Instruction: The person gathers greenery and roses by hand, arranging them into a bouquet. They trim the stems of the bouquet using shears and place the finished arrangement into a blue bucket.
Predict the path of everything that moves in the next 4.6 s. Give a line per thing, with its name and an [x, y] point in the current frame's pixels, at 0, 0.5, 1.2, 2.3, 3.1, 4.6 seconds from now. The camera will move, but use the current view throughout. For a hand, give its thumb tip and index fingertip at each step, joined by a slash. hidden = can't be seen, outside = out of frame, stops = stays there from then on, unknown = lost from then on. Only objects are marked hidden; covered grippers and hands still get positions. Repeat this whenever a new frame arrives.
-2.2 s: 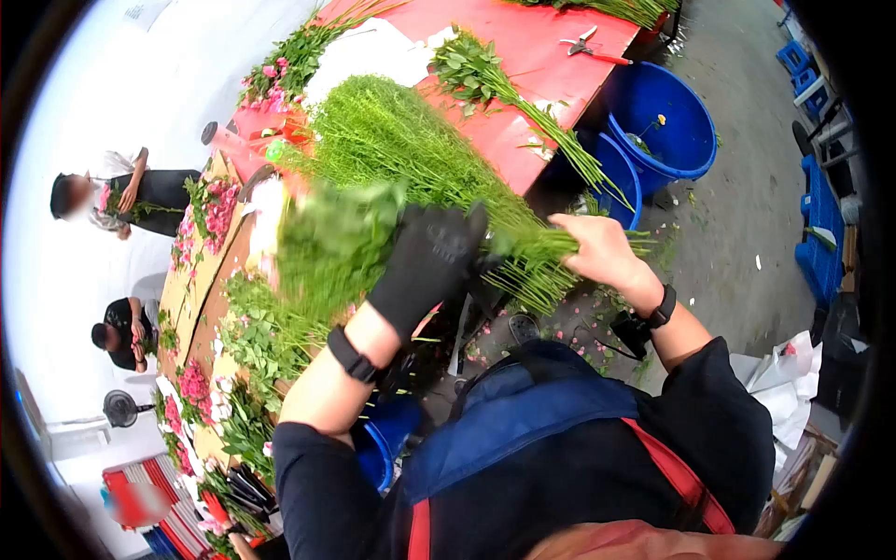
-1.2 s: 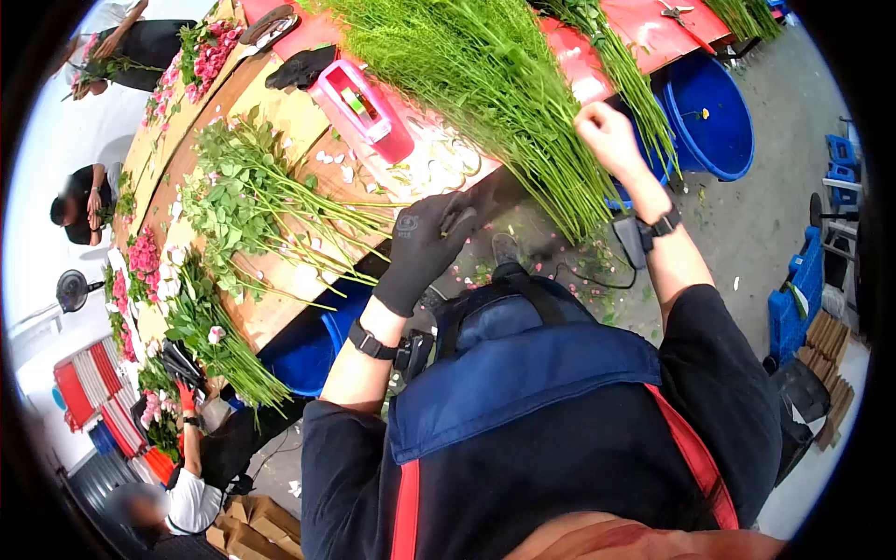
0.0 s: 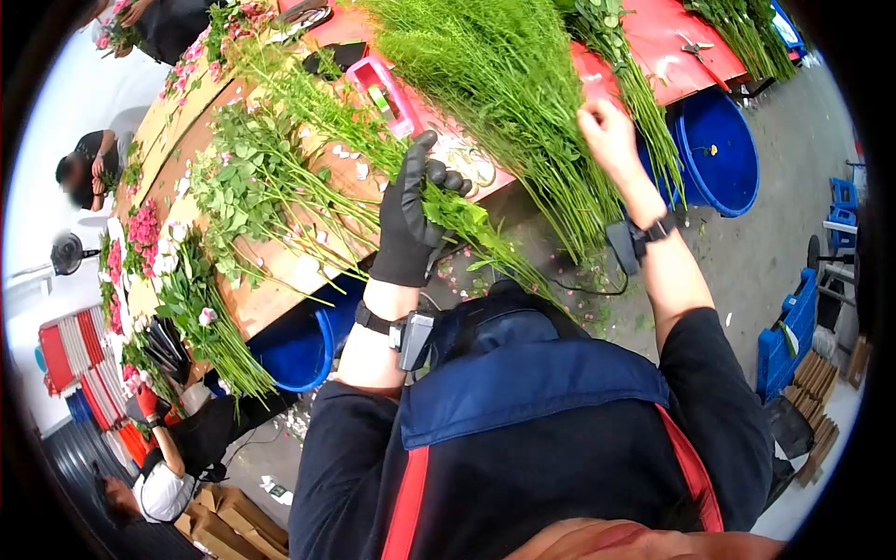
pink and white rose bouquet with greenery: [399, 165] [443, 153] [550, 116] [320, 247] [206, 336] [220, 311]
left hand: [414, 151]/[430, 139] [460, 141]/[476, 133] [570, 112]/[576, 92] [357, 274]/[366, 241] [212, 329]/[219, 315] [201, 322]/[212, 296]
right hand: [578, 115]/[578, 114] [606, 162]/[610, 165] [604, 157]/[607, 156] [415, 287]/[420, 295] [275, 188]/[285, 183] [310, 342]/[311, 334]

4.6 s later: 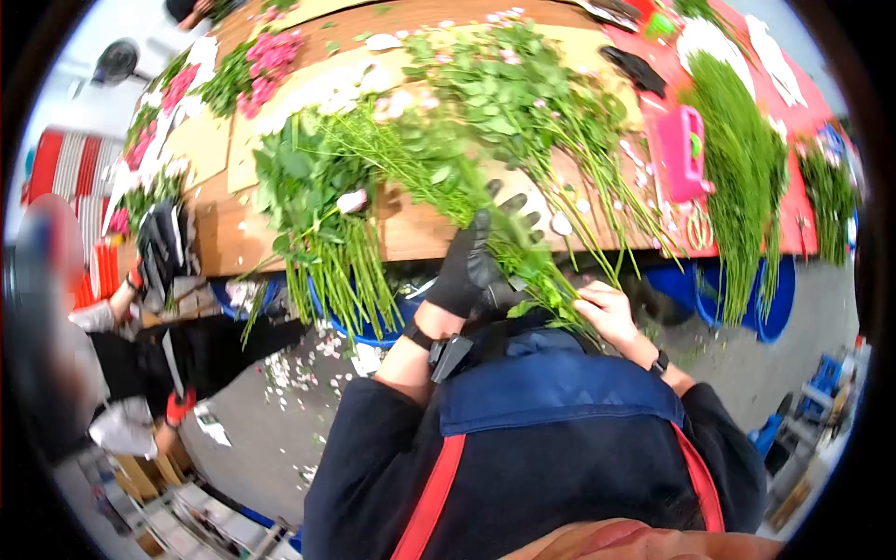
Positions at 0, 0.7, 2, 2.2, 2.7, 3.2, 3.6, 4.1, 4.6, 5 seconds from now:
pink and white rose bouquet with greenery: [469, 210] [484, 227] [370, 274] [365, 268] [358, 268] [359, 307] [334, 386] [332, 427] [309, 411] [282, 392]
pink spray rose stem: hidden hidden [440, 102] [436, 111] [407, 194] hidden hidden hidden hidden hidden
left hand: [487, 210]/[503, 187] [510, 225]/[525, 219] [402, 283]/[422, 267] [396, 279]/[413, 263] [382, 267]/[398, 252] [392, 319]/[392, 298] [339, 370]/[349, 362] [334, 416]/[337, 407] [313, 399]/[316, 391] [286, 381]/[292, 369]
right hand: [577, 306]/[578, 297] [633, 222]/[635, 222] [449, 128]/[460, 126] [447, 137]/[459, 132] [489, 287]/[489, 276] [470, 333]/[460, 321] [342, 290]/[354, 290] [277, 229]/[279, 238] [315, 202]/[330, 202] [340, 174]/[348, 167]

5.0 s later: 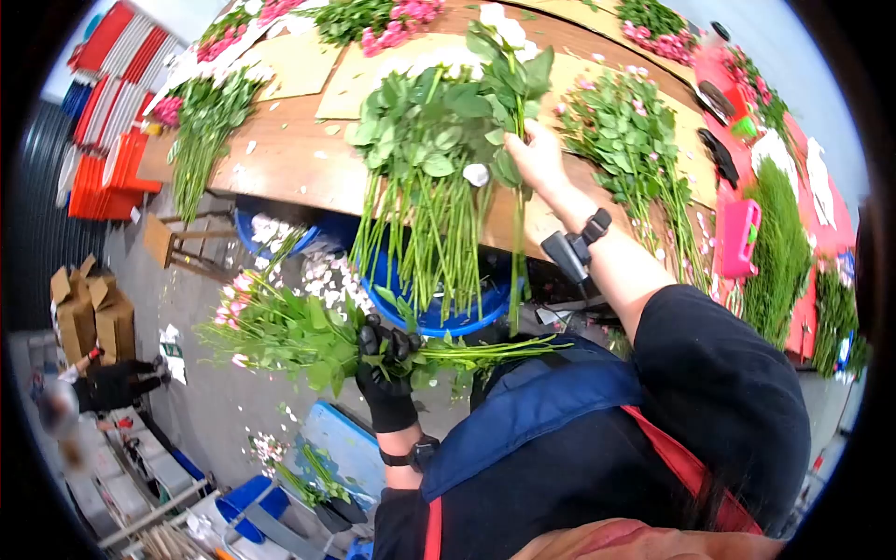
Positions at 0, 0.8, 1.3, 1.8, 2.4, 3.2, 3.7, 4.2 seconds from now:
pink and white rose bouquet with greenery: [350, 343] [447, 240] [452, 244] [439, 268] [417, 283] [475, 253] [476, 247] [525, 233]
white rose stems: [521, 126] [508, 201] [493, 186] hidden hidden hidden hidden hidden
white rose stems: hidden hidden hidden hidden [516, 145] [564, 181] [585, 166] hidden
left hand: [362, 331]/[374, 319] [516, 302]/[503, 256] [513, 287]/[504, 251] [480, 291]/[484, 269] [434, 289]/[454, 279] [502, 262]/[515, 256] [512, 260]/[528, 253] [567, 296]/[571, 267]
right hand: [506, 137]/[509, 135] [532, 248]/[531, 238] [518, 224]/[513, 213] [472, 249]/[473, 256] [506, 153]/[505, 152] [553, 222]/[573, 207] [626, 250]/[625, 240] [601, 320]/[602, 309]

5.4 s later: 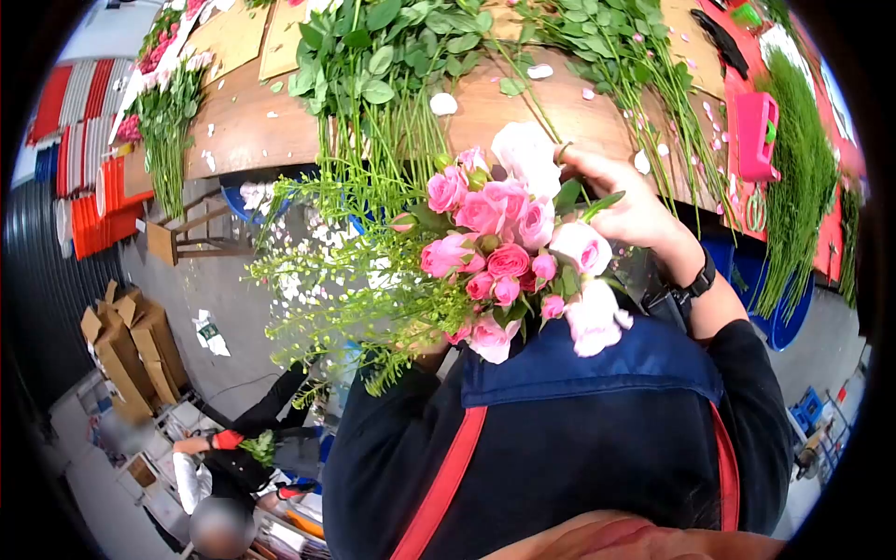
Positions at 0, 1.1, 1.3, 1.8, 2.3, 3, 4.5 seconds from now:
pink and white rose bouquet with greenery: [490, 266] [606, 127] [647, 122] [671, 163] [673, 155] [708, 176] [732, 193]
left hand: [488, 225]/[502, 200] [720, 193]/[714, 177] [765, 202]/[758, 171] [779, 254]/[804, 241] [764, 207]/[759, 186] [800, 239]/[794, 217] [814, 284]/[820, 269]
right hand: [570, 220]/[547, 162] [769, 223]/[768, 194] [742, 253]/[763, 224] [781, 271]/[777, 259] [789, 166]/[784, 168] [772, 209]/[775, 197] [823, 315]/[840, 304]

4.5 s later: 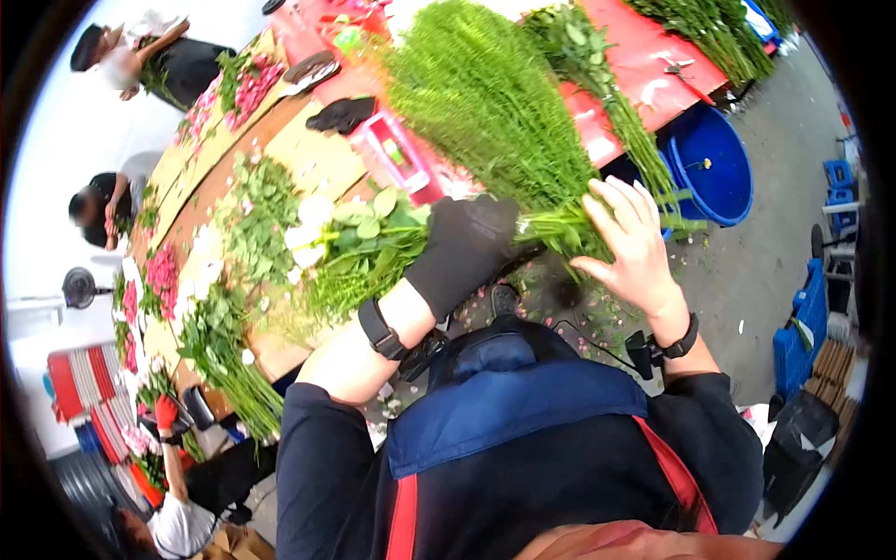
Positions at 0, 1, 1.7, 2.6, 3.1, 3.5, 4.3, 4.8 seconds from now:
pink and white rose bouquet with greenery: [427, 238] [623, 72] stops
pink rose and greenery bunch: hidden hidden [558, 145] [505, 173] [390, 233] [270, 350] [241, 367] [249, 384]
left hand: [520, 242]/[506, 217] [445, 287]/[435, 265] [558, 222]/[559, 220] [519, 223]/[519, 194] [416, 263]/[430, 242] [295, 345]/[310, 325] [243, 358]/[254, 337] [255, 376]/[268, 363]
right hand: [591, 246]/[593, 200] [582, 220]/[592, 215] [609, 203]/[607, 207] [584, 259]/[588, 258] [509, 297]/[503, 267] [346, 295]/[361, 295] [311, 354]/[315, 353] [285, 286]/[290, 281]

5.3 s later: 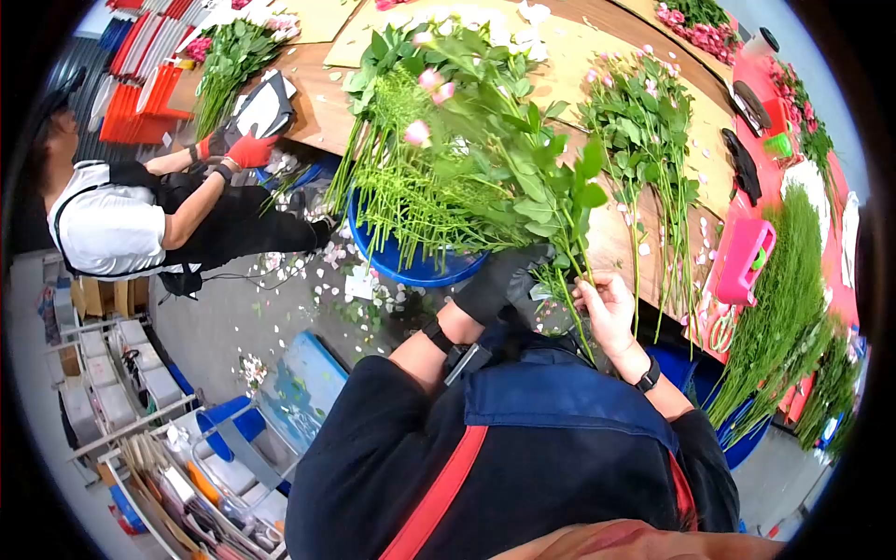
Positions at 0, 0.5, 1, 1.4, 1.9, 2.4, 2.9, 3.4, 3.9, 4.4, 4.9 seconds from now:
pink rose and greenery bunch: [483, 210] [481, 203] [490, 204] [485, 211] [472, 212] [495, 216] [482, 222] [497, 216] [499, 217] [515, 212] [515, 220]
pink spray rose stem: hidden hidden hidden hidden hidden hidden hidden [693, 158] [743, 193] [712, 187] [736, 204]
left hand: [535, 276]/[548, 251] [518, 272]/[523, 247] [525, 266]/[535, 252] [522, 284]/[531, 272] [522, 283]/[528, 270] [517, 298]/[525, 280] [517, 263]/[527, 250] [533, 257]/[546, 247] [539, 256]/[546, 244] [548, 272]/[552, 246] [550, 273]/[555, 252]
right hand: [582, 286]/[584, 281] [585, 310]/[589, 307] [567, 313]/[580, 314] [565, 309]/[580, 314] [580, 301]/[584, 302] [561, 315]/[570, 316] [674, 236]/[679, 234] [690, 236]/[691, 237] [721, 250]/[720, 250] [701, 243]/[705, 239] [723, 270]/[732, 264]

